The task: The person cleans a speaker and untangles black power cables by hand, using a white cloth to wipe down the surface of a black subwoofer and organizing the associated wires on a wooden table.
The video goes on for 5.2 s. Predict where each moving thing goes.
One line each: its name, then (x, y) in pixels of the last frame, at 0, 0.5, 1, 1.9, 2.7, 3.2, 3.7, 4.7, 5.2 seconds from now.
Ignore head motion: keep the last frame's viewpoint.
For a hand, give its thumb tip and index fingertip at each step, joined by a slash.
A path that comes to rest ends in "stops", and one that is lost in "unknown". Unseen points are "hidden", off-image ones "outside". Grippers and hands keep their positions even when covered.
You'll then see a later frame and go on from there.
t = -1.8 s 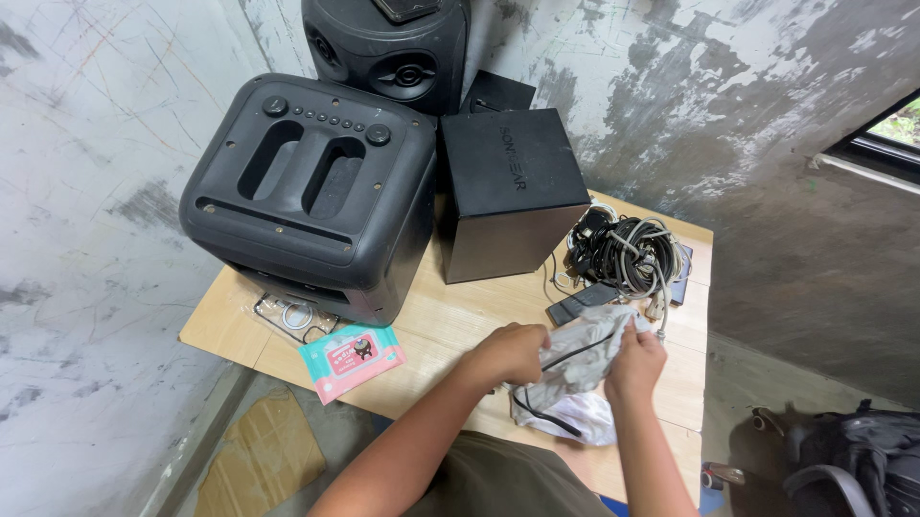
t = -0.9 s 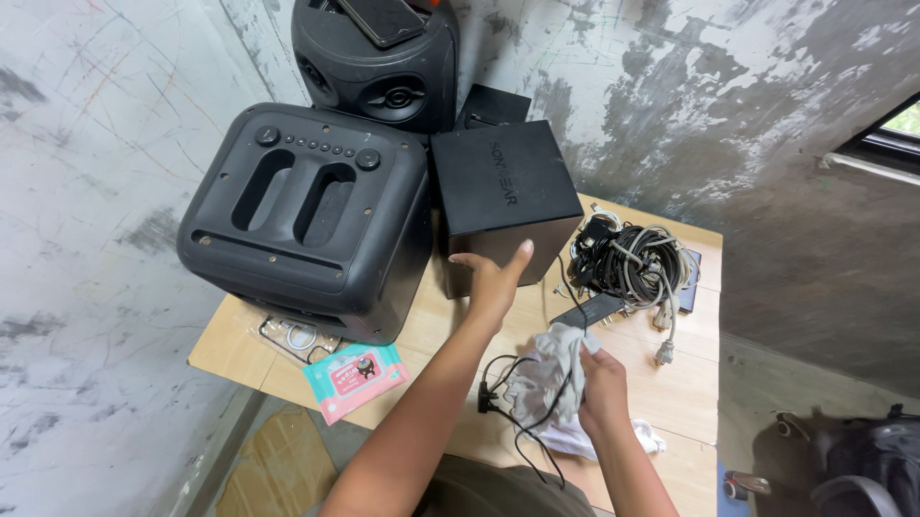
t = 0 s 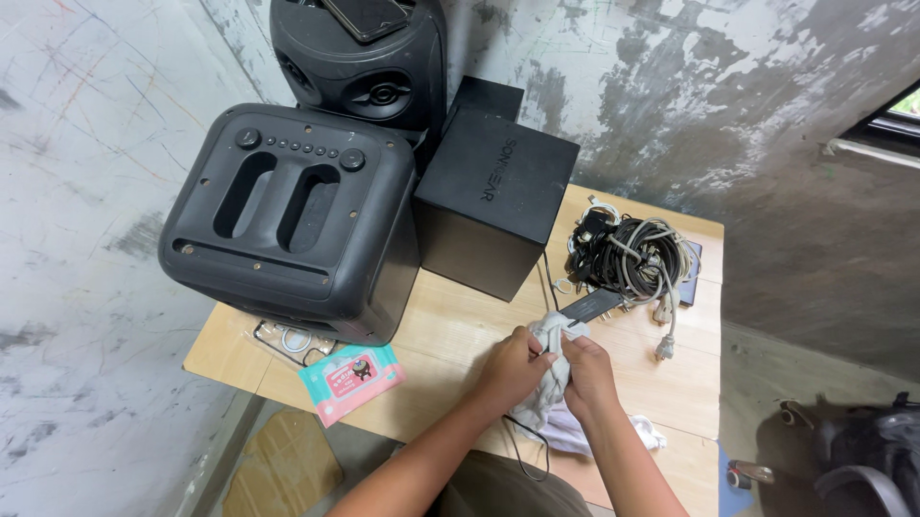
greyish-white wiping cloth: (548, 362) (549, 353) (543, 335) (539, 320) (540, 321) (556, 334) (547, 326) (561, 333) (539, 354)
black power cable with plug: (539, 359) (538, 352) (538, 322) (534, 322) (523, 341) (552, 344) (541, 338) (547, 370) (532, 361)
left hand: (552, 357)/(536, 350) (543, 339)/(550, 352) (541, 315)/(547, 331) (531, 314)/(539, 328) (521, 339)/(530, 355) (554, 334)/(561, 349) (539, 337)/(544, 351) (538, 375)/(546, 391) (524, 360)/(532, 374)
right hand: (562, 333)/(558, 339) (567, 318)/(557, 312) (563, 295)/(557, 290) (545, 258)/(545, 266) (543, 244)/(541, 249) (563, 308)/(556, 315) (561, 302)/(548, 303) (578, 309)/(561, 304) (553, 333)/(537, 333)

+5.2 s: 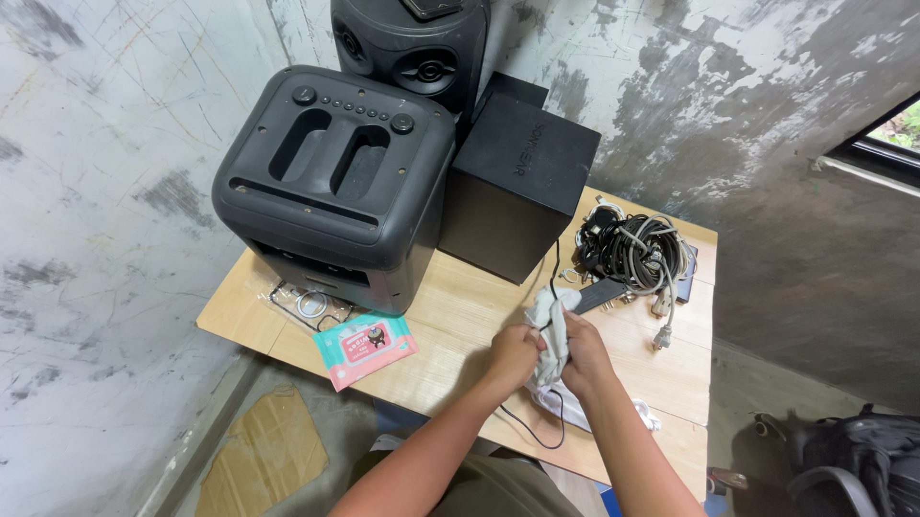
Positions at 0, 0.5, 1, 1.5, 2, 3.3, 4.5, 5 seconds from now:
greyish-white wiping cloth: (549, 330) (545, 338) (549, 343) (560, 346) (548, 322) (545, 326) (563, 326) (542, 327)
black power cable with plug: (542, 337) (553, 331) (552, 337) (551, 327) (549, 308) (545, 321) (544, 322) (539, 312)
left hand: (535, 336)/(541, 351) (550, 334)/(551, 353) (548, 336)/(549, 352) (547, 329)/(550, 345) (544, 318)/(548, 334) (543, 329)/(544, 341) (536, 328)/(536, 337) (537, 323)/(538, 337)
right hand: (563, 311)/(548, 311) (559, 315)/(546, 313) (572, 314)/(560, 317) (590, 304)/(574, 303) (557, 304)/(548, 308) (560, 308)/(552, 308) (573, 305)/(562, 305) (550, 306)/(541, 304)

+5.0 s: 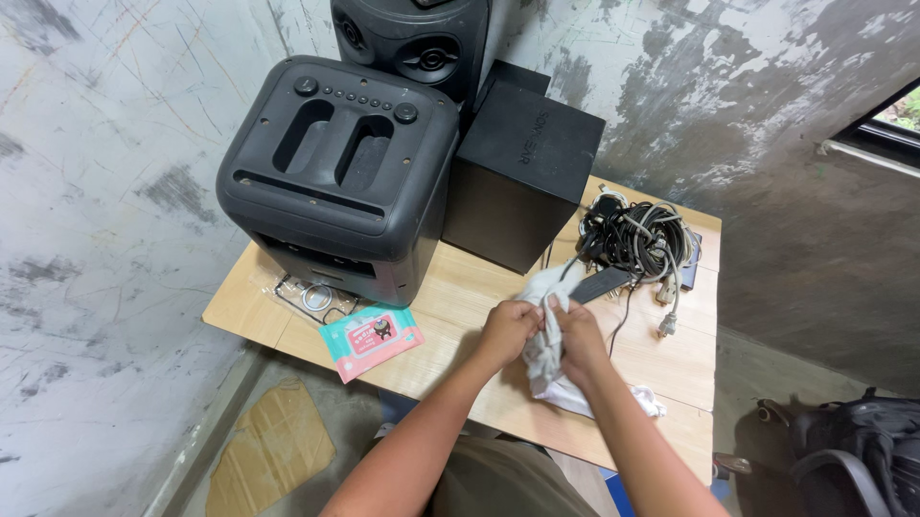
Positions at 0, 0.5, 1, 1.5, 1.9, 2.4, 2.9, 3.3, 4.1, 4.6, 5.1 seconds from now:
greyish-white wiping cloth: (549, 319) (542, 335) (548, 327) (535, 329) (546, 335) (556, 327) (546, 365) (555, 355) (566, 372) (543, 351) (568, 386)
black power cable with plug: (546, 304) (550, 309) (547, 312) (553, 302) (550, 310) (551, 291) (558, 304) (556, 307) (589, 333) (586, 335) (551, 317)
left hand: (543, 315)/(545, 329) (541, 322)/(540, 337) (534, 326)/(538, 334) (535, 333)/(541, 317) (540, 339)/(537, 326) (540, 320)/(533, 311) (549, 327)/(534, 317) (550, 330)/(541, 323) (574, 356)/(579, 343) (564, 350)/(563, 364) (523, 322)/(533, 328)
right hand: (557, 298)/(548, 296) (561, 297)/(549, 304) (569, 289)/(557, 293) (535, 314)/(529, 316) (544, 313)/(540, 318) (554, 321)/(547, 323) (548, 334)/(543, 335) (563, 360)/(557, 348) (598, 368)/(590, 356) (561, 345)/(550, 341) (609, 364)/(600, 368)

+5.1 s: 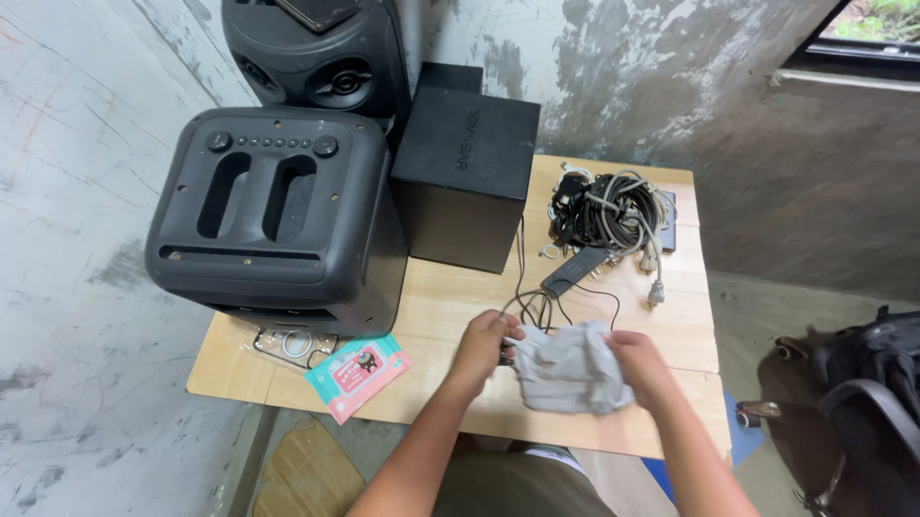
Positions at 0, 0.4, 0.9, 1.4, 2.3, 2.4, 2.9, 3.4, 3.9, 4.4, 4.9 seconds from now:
greyish-white wiping cloth: (569, 368) (640, 315) stops
black power cable with plug: (532, 310) (524, 322) (512, 313) (536, 343) (593, 332) (595, 332) (561, 326) (557, 306) (667, 223) (582, 278) (649, 235)
left hand: (505, 321)/(516, 325) (515, 320)/(522, 339) (418, 285)/(431, 263) (515, 337)/(535, 320) (592, 373)/(587, 368) (579, 367)/(577, 364) (536, 344)/(530, 349) (564, 247)/(578, 233) (598, 235)/(593, 242) (605, 201)/(611, 209) (594, 196)/(589, 218)
right hand: (603, 340)/(596, 346) (569, 332)/(573, 287) (570, 318)/(560, 321) (543, 353)/(547, 344) (622, 289)/(610, 289) (631, 293)/(624, 294) (557, 265)/(560, 240) (573, 280)/(566, 279) (724, 220)/(710, 231) (577, 244)/(578, 245) (690, 202)/(684, 201)

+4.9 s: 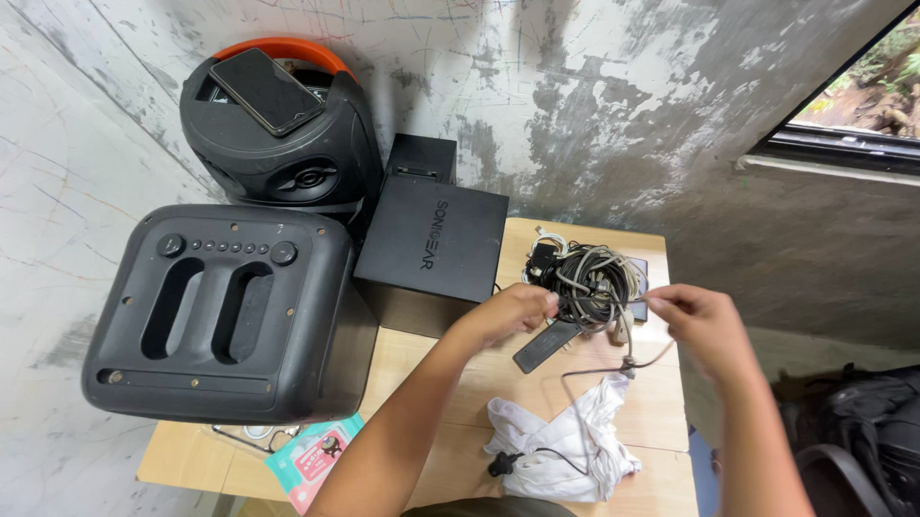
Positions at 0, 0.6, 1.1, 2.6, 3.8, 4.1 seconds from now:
black power cable with plug: (611, 337) (542, 368) (608, 346) (545, 306) (547, 322) (553, 327)
left hand: (555, 297)/(550, 318) (551, 298)/(548, 307) (562, 303)/(552, 325) (559, 289)/(563, 299) (534, 303)/(524, 318) (547, 308)/(541, 323)
right hand: (651, 303)/(646, 298) (529, 344)/(530, 333) (624, 302)/(623, 286) (535, 337)/(536, 332) (563, 292)/(545, 306) (550, 325)/(547, 321)

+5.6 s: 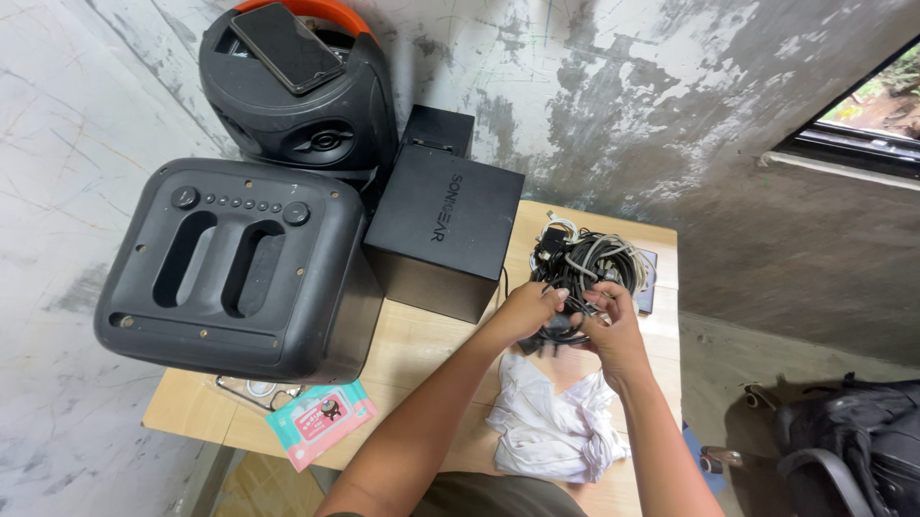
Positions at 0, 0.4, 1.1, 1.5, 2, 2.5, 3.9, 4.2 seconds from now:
black power cable with plug: (568, 316) (587, 308) (567, 318) (563, 308) (560, 310) (565, 303) (555, 313) (547, 310)
left hand: (566, 293)/(560, 309) (570, 297)/(560, 303) (555, 297)/(548, 300) (543, 287)/(551, 300) (525, 272)/(533, 281) (546, 288)/(551, 306) (533, 299)/(535, 307) (532, 300)/(527, 301)
right hand: (574, 317)/(595, 291) (646, 292)/(610, 295) (568, 332)/(577, 310) (585, 325)/(591, 306) (580, 369)/(570, 360) (584, 319)/(589, 300) (583, 310)/(574, 296) (576, 314)/(572, 322)

